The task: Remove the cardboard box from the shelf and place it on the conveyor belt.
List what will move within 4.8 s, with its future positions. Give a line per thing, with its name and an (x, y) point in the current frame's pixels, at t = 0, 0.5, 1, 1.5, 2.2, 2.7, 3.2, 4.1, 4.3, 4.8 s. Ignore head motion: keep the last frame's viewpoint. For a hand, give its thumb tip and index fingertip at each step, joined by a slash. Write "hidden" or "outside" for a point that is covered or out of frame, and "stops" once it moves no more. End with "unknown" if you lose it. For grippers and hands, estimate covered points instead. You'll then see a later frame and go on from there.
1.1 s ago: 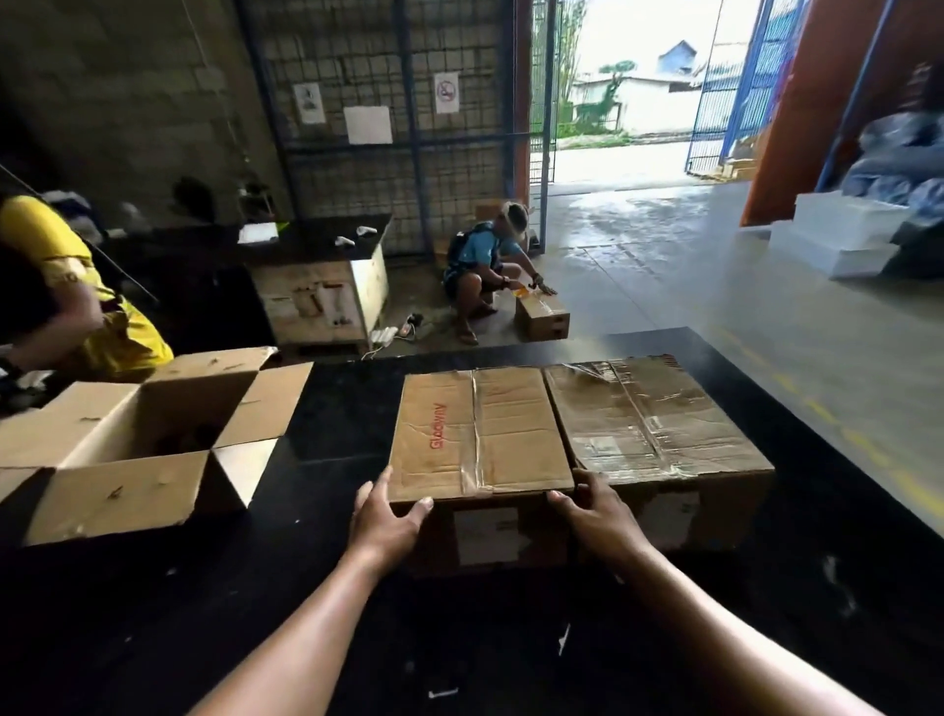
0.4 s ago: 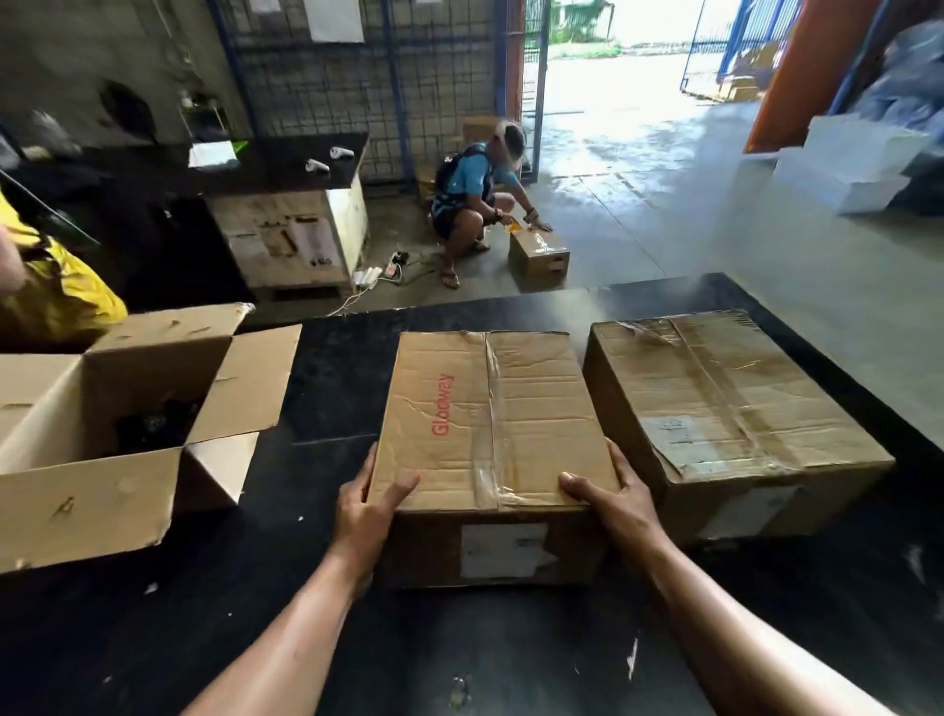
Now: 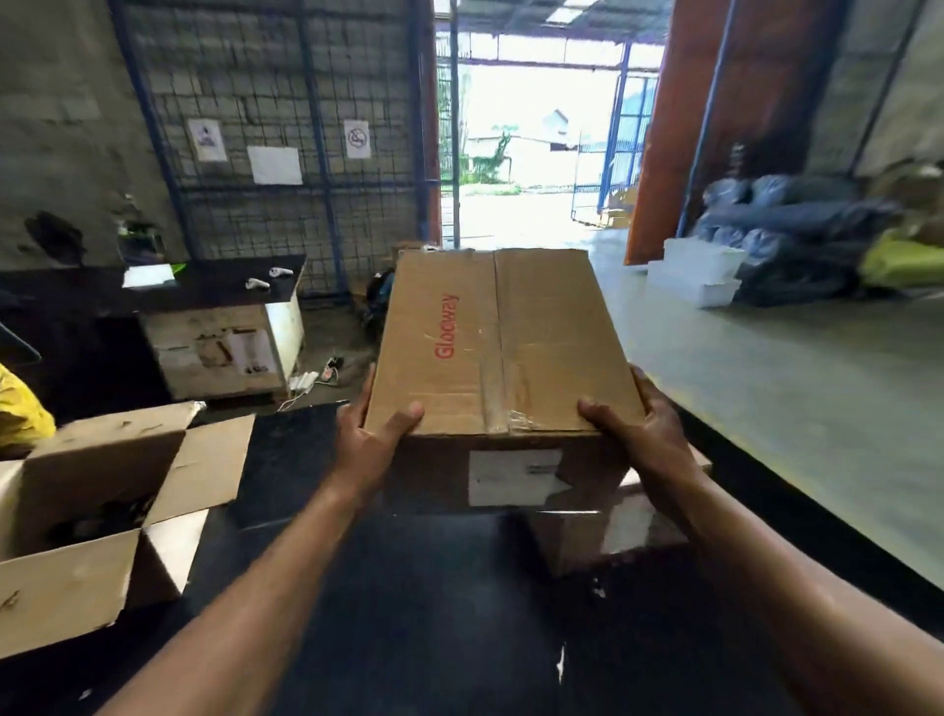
cardboard box with red Gloway logo: (501, 376) outside hidden hidden hidden hidden hidden hidden hidden hidden
wrinkled taped cardboard box with white labels: (605, 534) (605, 534) hidden hidden hidden hidden hidden (662, 438) (644, 440) (679, 424)
left hand: (421, 408)/(399, 368) outside unknown

